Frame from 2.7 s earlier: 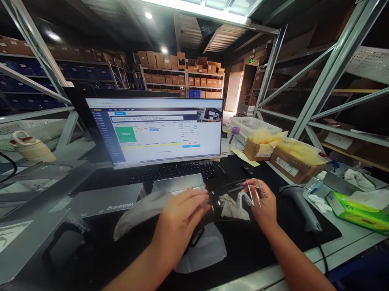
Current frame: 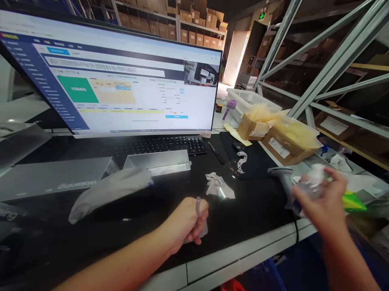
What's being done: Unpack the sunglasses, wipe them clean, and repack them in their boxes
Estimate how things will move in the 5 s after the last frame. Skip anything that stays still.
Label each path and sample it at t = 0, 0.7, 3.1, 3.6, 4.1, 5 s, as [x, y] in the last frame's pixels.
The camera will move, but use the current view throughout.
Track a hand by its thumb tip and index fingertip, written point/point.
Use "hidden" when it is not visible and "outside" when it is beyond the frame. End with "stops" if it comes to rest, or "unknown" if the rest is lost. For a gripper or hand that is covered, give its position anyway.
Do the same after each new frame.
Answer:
clear-framed sunglasses: [219, 188] [220, 191] [212, 185] [205, 184] [213, 173] [213, 176]
small clear spray bottle: [309, 189] [242, 207] [309, 168] stops
white tissue: [360, 183] [360, 183] [363, 167] [260, 170] [205, 163] [188, 179]
left hand: [210, 205]/[202, 219] [209, 215]/[204, 227] [207, 201]/[198, 216] [202, 200]/[196, 214] [198, 197]/[192, 208] [197, 199]/[189, 212]
right hand: [287, 188]/[316, 169] [239, 211]/[232, 187] [386, 148]/[370, 152] [267, 192]/[259, 180] [216, 192]/[195, 182] [203, 203]/[183, 198]

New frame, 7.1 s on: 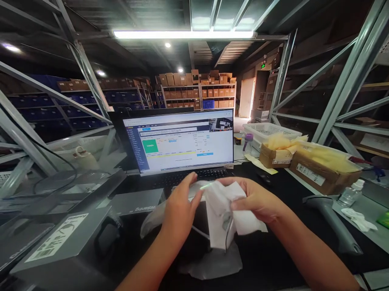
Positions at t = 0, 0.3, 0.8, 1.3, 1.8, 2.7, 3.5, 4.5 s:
clear-framed sunglasses: [207, 202] [221, 184] [213, 190] [212, 193] [216, 197] [206, 189] [214, 192] [213, 209]
white tissue: [225, 210] [228, 177] [214, 198] [223, 194] [228, 191] [216, 205] [228, 192] [230, 209]
left hand: [196, 187]/[196, 175] [219, 209]/[211, 182] [214, 209]/[209, 187] [214, 209]/[216, 187] [216, 214]/[219, 193] [212, 207]/[209, 189] [214, 213]/[217, 194] [205, 211]/[219, 193]
right hand: [234, 209]/[218, 184] [228, 172]/[236, 168] [213, 196]/[224, 205] [215, 197]/[228, 196] [221, 187]/[225, 189] [204, 211]/[215, 214] [217, 191]/[223, 195] [231, 211]/[241, 217]

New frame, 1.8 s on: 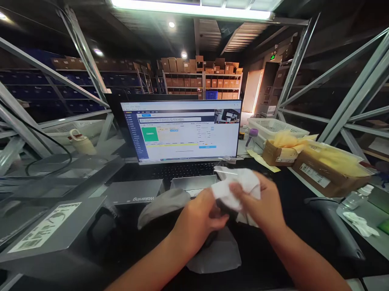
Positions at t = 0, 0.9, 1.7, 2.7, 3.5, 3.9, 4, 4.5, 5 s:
clear-framed sunglasses: [221, 194] [211, 185] [219, 189] [217, 207] [201, 186] [203, 189] [205, 191] [212, 188] [213, 190]
white tissue: [236, 189] [221, 204] [236, 191] [237, 209] [244, 171] [208, 188] [210, 189] [213, 194] [227, 196]
left hand: [219, 212]/[224, 190] [215, 204]/[214, 185] [218, 211]/[222, 191] [207, 209]/[225, 191] [189, 188]/[191, 174] [197, 190]/[196, 179] [195, 192]/[196, 183] [199, 197]/[203, 182] [203, 196]/[206, 180]
right hand: [228, 184]/[232, 187] [209, 210]/[219, 213] [224, 188]/[230, 193] [237, 211]/[248, 218] [248, 170]/[249, 161] [213, 219]/[201, 197] [209, 222]/[201, 195] [213, 207]/[203, 212] [237, 181]/[213, 201]

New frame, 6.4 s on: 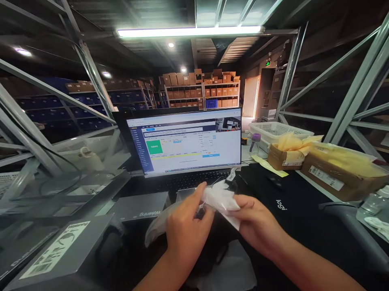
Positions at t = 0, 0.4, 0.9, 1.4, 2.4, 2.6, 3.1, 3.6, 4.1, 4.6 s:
clear-framed sunglasses: [215, 200] [216, 201] [215, 197] [222, 198] [220, 197] [220, 195] [220, 212] [211, 224] [218, 232] [223, 230]
white tissue: [221, 200] [220, 201] [239, 180] [218, 203] [229, 180] [247, 167] [235, 198] [232, 224] [236, 234] [231, 242]
left hand: [203, 203]/[205, 185] [204, 202]/[205, 184] [199, 201]/[203, 186] [209, 204]/[213, 188] [205, 203]/[214, 187] [205, 204]/[213, 187] [203, 214]/[221, 199] [202, 211]/[213, 201] [212, 220]/[221, 214] [215, 223]/[225, 219]
right hand: [231, 213]/[221, 200] [224, 221]/[217, 208] [249, 186]/[245, 177] [225, 227]/[206, 218] [229, 208]/[219, 197] [254, 179]/[240, 171] [248, 214]/[233, 203] [236, 234]/[234, 229] [239, 249]/[239, 251] [228, 255]/[240, 259]

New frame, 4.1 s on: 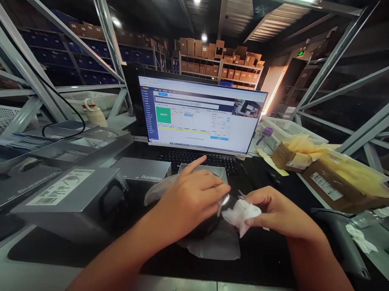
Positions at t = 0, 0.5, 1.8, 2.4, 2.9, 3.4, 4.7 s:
clear-framed sunglasses: [224, 209] [227, 209] [232, 192] [231, 182] [229, 182] [238, 188] [241, 186]
white tissue: [241, 215] [233, 220] [251, 203] [238, 201] [238, 207] [259, 193] [248, 195]
left hand: [219, 197]/[230, 193] [220, 200]/[231, 199] [223, 192]/[240, 171] [231, 201]/[232, 182] [219, 197]/[233, 183] [225, 202]/[240, 192] [236, 199]/[237, 187]
right hand: [242, 229]/[240, 230] [229, 231]/[237, 236] [243, 189]/[255, 209] [231, 194]/[232, 206] [223, 205]/[235, 210] [253, 186]/[254, 192] [245, 188]/[243, 188]

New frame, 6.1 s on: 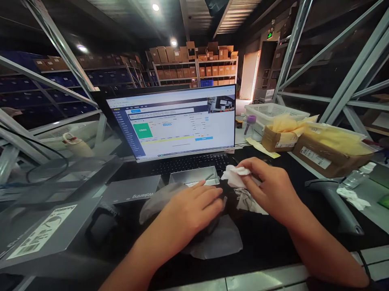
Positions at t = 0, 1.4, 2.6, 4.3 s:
clear-framed sunglasses: [224, 196] [241, 212] [220, 183] [226, 188]
white tissue: [235, 175] [255, 197] [236, 154] [227, 190]
left hand: [214, 210]/[221, 207] [224, 219]/[230, 216] [207, 196]/[215, 192] [215, 204]/[223, 196]
right hand: [242, 175]/[236, 172] [260, 214]/[261, 198] [247, 165]/[235, 162] [228, 186]/[225, 177]

